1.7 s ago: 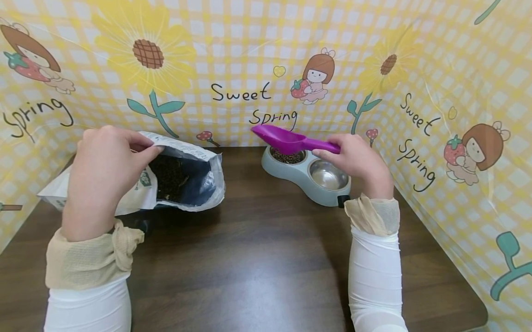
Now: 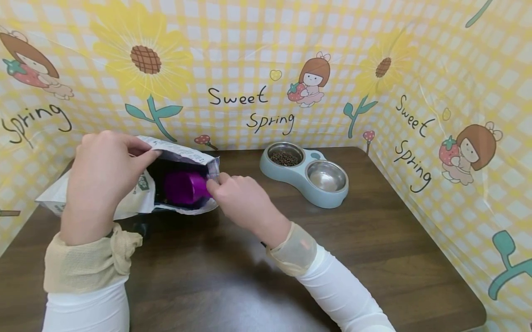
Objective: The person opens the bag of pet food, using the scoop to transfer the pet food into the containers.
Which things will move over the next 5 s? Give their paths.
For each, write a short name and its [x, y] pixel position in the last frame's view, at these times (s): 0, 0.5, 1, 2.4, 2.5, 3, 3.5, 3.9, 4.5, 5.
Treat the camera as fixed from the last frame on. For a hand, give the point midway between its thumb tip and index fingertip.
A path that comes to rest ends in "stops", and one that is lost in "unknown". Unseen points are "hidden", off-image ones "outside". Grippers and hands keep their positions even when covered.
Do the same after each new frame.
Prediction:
purple plastic scoop: [191, 187] [187, 184] [190, 194] [191, 191] [190, 186] [192, 184] [196, 184] [202, 182] [219, 184] [258, 176]
right hand: [211, 187] [195, 187] [199, 197] [209, 197] [210, 196] [219, 196] [224, 196] [232, 190] [251, 185] [285, 177]

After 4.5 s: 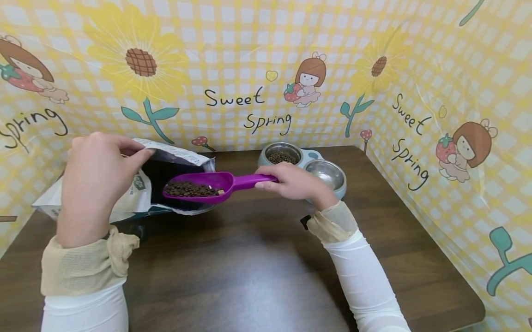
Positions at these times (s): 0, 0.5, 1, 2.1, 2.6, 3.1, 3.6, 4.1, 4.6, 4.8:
purple plastic scoop: [216, 185] [255, 176] [292, 162] [348, 165] [353, 171] [351, 174] [347, 174] [342, 173] [343, 172] [347, 171]
right hand: [248, 186] [282, 177] [314, 167] [365, 176] [369, 178] [369, 182] [365, 181] [359, 177] [361, 173] [363, 173]

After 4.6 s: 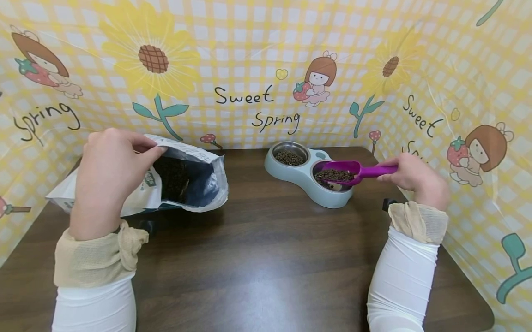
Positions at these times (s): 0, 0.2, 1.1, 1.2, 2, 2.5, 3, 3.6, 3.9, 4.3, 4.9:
purple plastic scoop: [352, 172] [355, 172] [366, 170] [366, 169] [367, 166] [364, 165] [361, 162] [348, 152] [340, 153] [319, 154] [263, 179]
right hand: [369, 175] [372, 174] [384, 172] [384, 171] [385, 169] [382, 169] [377, 170] [364, 164] [358, 163] [340, 163] [292, 181]

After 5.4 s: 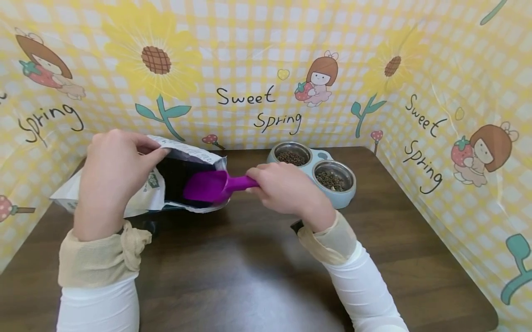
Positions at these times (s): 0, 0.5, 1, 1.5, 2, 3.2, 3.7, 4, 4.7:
purple plastic scoop: [219, 186] [201, 190] [191, 192] [195, 192] [195, 192] [196, 182] [198, 180] [200, 180] [211, 182]
right hand: [242, 187] [219, 193] [206, 198] [206, 197] [206, 195] [216, 189] [221, 189] [225, 189] [240, 187]

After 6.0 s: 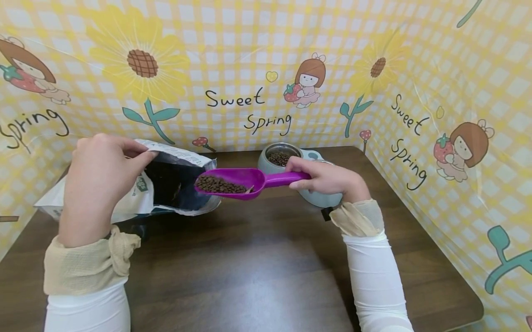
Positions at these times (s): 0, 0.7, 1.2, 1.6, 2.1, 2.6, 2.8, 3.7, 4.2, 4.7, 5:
purple plastic scoop: [248, 182] [311, 161] [350, 162] [359, 168] [360, 174] [357, 177] [356, 177] [353, 177] [353, 173] stops
right hand: [280, 183] [336, 171] [370, 175] [379, 183] [380, 187] [378, 186] [378, 185] [374, 182] [373, 176] [373, 171] [373, 170]

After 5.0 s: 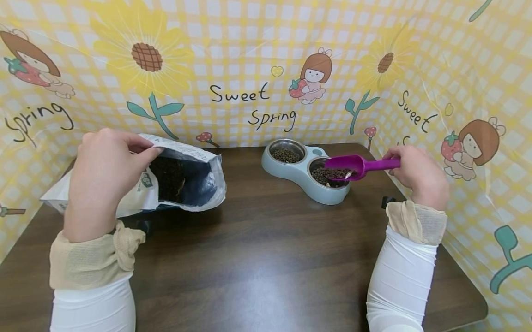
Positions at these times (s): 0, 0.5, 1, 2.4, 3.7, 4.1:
purple plastic scoop: [357, 167] [361, 165] [363, 163] [359, 157] [273, 169] [271, 169]
right hand: [379, 167] [383, 165] [386, 163] [381, 155] [295, 179] [290, 180]

